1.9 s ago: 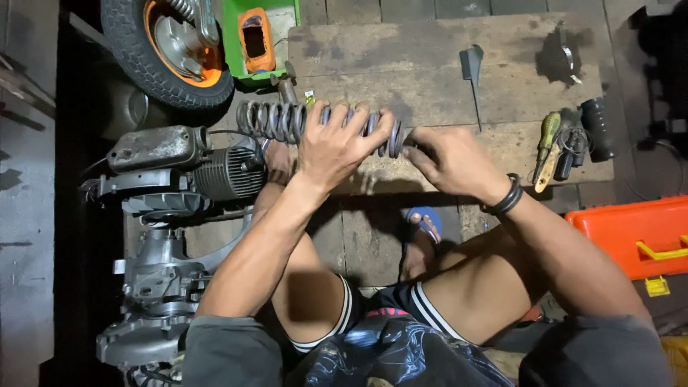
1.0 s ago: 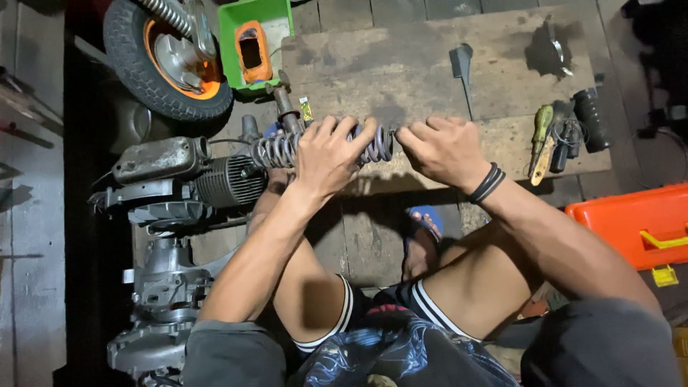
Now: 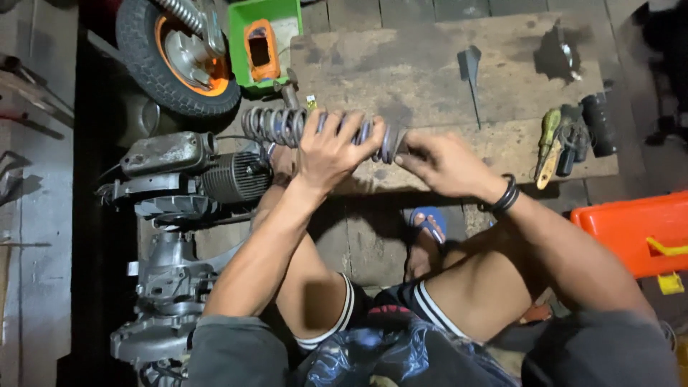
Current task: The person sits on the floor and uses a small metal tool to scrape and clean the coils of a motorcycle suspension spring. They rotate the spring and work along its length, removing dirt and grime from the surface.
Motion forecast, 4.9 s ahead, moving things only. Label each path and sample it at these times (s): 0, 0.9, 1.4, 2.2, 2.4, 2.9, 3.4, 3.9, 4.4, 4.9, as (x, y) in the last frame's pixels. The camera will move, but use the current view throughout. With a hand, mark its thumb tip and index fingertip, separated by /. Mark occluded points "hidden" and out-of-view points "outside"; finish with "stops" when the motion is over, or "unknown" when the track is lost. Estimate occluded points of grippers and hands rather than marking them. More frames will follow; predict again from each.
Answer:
grey coil suspension spring: (323, 131) (336, 151) (336, 149) (339, 149) (338, 150) (344, 162) (347, 165) (360, 166) (365, 170) (367, 181)
small dark-handled metal scraping tool: (409, 148) (421, 122) (413, 144) (419, 120) (416, 129) (430, 120) (432, 116) (443, 95) (404, 123) (392, 122)
left hand: (366, 122)/(378, 122) (371, 135)/(356, 108) (373, 134)/(357, 100) (371, 143)/(356, 102) (373, 147)/(359, 105) (380, 158)/(360, 119) (379, 156)/(361, 122) (395, 146)/(367, 115) (375, 143)/(364, 112) (346, 133)/(368, 121)
right hand: (396, 161)/(408, 160) (411, 120)/(411, 121) (406, 144)/(402, 144) (410, 128)/(415, 128) (410, 133)/(411, 131) (417, 126)/(422, 125) (429, 119)/(435, 122) (436, 103)/(438, 98) (401, 131)/(400, 125) (391, 127)/(396, 134)

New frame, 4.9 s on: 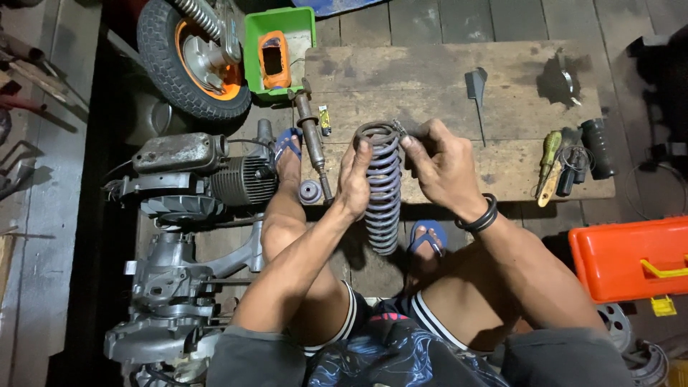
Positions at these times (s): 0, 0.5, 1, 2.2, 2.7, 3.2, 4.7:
grey coil suspension spring: (383, 188) (385, 186) (359, 161) (358, 160) (360, 165) (362, 167) (372, 198)
small dark-handled metal scraping tool: (410, 133) (412, 128) (416, 136) (432, 136) (443, 138) (440, 147) (432, 130)
left hand: (366, 141)/(386, 131) (375, 140)/(381, 128) (394, 154)/(372, 114) (381, 156)/(368, 122) (383, 160)/(371, 130) (389, 161)/(378, 128) (418, 178)/(389, 132)
right hand: (408, 138)/(412, 144) (403, 133)/(408, 139) (407, 138)/(412, 142) (422, 139)/(426, 140) (426, 141)/(431, 133) (425, 148)/(425, 141) (429, 132)/(428, 129)

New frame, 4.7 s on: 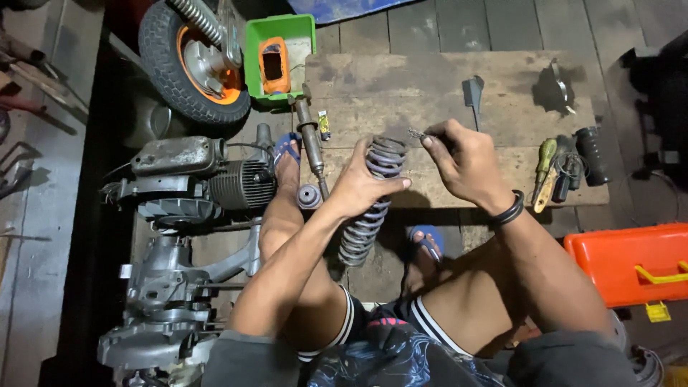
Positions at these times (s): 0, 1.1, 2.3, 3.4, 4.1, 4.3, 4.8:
grey coil suspension spring: (370, 202) (360, 175) (360, 172) (374, 204) (373, 203) (376, 201) (379, 193)
small dark-handled metal scraping tool: (429, 137) (419, 148) (401, 136) (408, 146) (403, 146) (405, 145) (407, 140)
left hand: (416, 183)/(387, 138) (398, 164)/(366, 135) (391, 154)/(361, 129) (377, 177)/(384, 162) (376, 176)/(382, 169) (385, 177)/(390, 164) (401, 167)/(392, 140)
right hand: (427, 138)/(426, 135) (416, 154)/(419, 157) (404, 135)/(407, 136) (397, 147)/(404, 137) (398, 146)/(402, 152) (399, 146)/(408, 158) (405, 141)/(405, 143)

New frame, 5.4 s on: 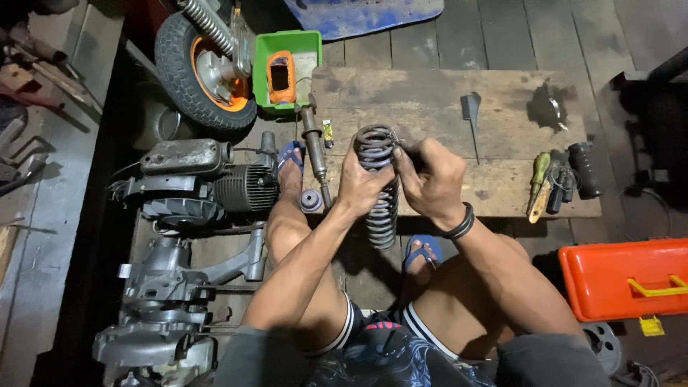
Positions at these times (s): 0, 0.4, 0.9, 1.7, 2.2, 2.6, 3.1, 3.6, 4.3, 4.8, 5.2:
grey coil suspension spring: (378, 188) (377, 185) (376, 185) (375, 183) (375, 184) (374, 181) (376, 187) (387, 198) (364, 193) (366, 192) (358, 193)
small dark-handled metal scraping tool: (406, 148) (404, 148) (406, 143) (406, 148) (407, 144) (406, 143) (408, 147) (413, 145) (467, 123) (438, 169) (413, 185)
left hand: (401, 160)/(383, 137) (401, 158)/(380, 138) (399, 152)/(369, 136) (393, 149)/(366, 133) (392, 154)/(365, 135) (391, 153)/(366, 130) (401, 161)/(374, 137) (406, 172)/(396, 147) (411, 182)/(387, 150) (392, 191)/(388, 164) (385, 190)/(374, 166)
right hand: (400, 149)/(407, 157) (397, 150)/(404, 158) (400, 142)/(404, 150) (395, 148)/(404, 156) (397, 143)/(405, 150) (396, 144)/(404, 149) (401, 147)/(405, 150) (408, 145)/(410, 150) (464, 126)/(464, 128) (434, 175)/(435, 171) (412, 189)/(413, 187)

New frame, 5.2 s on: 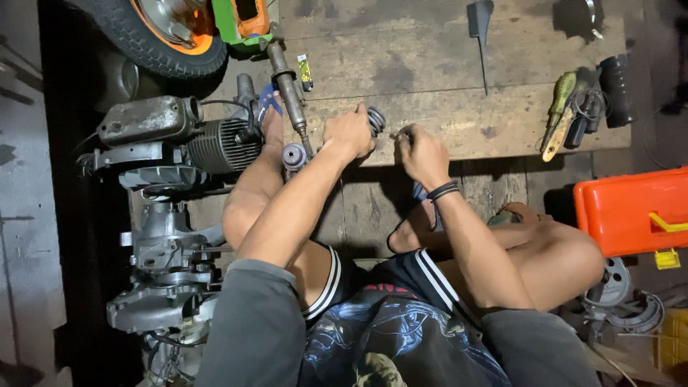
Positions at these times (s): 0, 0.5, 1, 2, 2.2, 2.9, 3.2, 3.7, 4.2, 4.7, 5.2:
grey coil suspension spring: (343, 148) (342, 149) (344, 150) (343, 148) (345, 147) (350, 143) (353, 140) (351, 143) (349, 143) (343, 149) (333, 133)
small dark-handled metal scraping tool: (404, 134) (392, 132) (400, 123) (399, 123) (397, 125) (397, 122) (397, 122) (397, 122) (396, 115) (389, 123) (399, 112)
left hand: (373, 143)/(360, 114) (371, 140)/(358, 116) (372, 142)/(359, 118) (369, 142)/(356, 116) (369, 141)/(357, 112) (377, 142)/(363, 116) (379, 136)/(365, 112) (376, 135)/(363, 113) (376, 136)/(359, 112) (373, 138)/(357, 115) (362, 132)/(345, 109)
right hand: (403, 139)/(405, 136) (393, 133)/(396, 133) (393, 124)/(396, 126) (393, 121)/(396, 124) (389, 123)/(396, 124) (395, 121)/(395, 126) (394, 123)/(392, 129) (392, 117)/(401, 117) (391, 111)/(394, 116) (380, 120)/(387, 122) (395, 115)/(398, 115)

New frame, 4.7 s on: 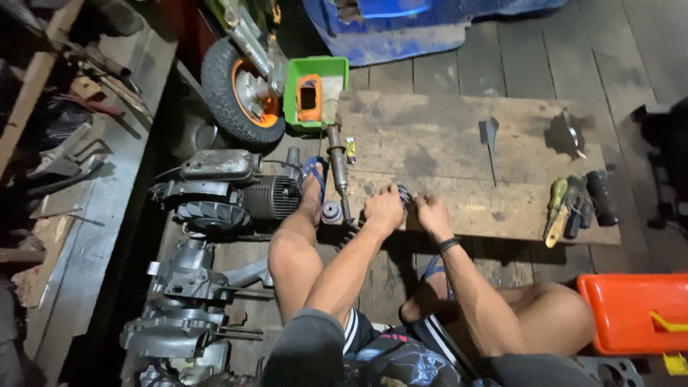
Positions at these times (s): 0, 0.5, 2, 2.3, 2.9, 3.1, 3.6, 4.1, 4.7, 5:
grey coil suspension spring: (376, 216) (370, 201) (369, 198) (367, 197) (364, 197) (365, 198) (364, 200) (389, 168) (370, 150) (361, 143)
small dark-handled metal scraping tool: (419, 200) (428, 193) (422, 196) (419, 189) (416, 185) (409, 182) (409, 176) (475, 120) (405, 131) (431, 112)
left hand: (404, 210)/(391, 190) (396, 203)/(383, 183) (395, 194)/(382, 177) (389, 197)/(379, 179) (387, 194)/(376, 178) (390, 192)/(378, 178) (390, 193)/(376, 178) (423, 145)/(398, 117) (399, 143)/(376, 120) (394, 135)/(369, 110)
right hand: (412, 196)/(417, 200) (425, 194)/(426, 195) (417, 195)/(420, 199) (412, 187)/(413, 191) (413, 186)/(414, 189) (405, 182)/(409, 185) (404, 173)/(405, 177) (466, 122)/(468, 122) (397, 128)/(399, 127) (421, 113)/(421, 112)

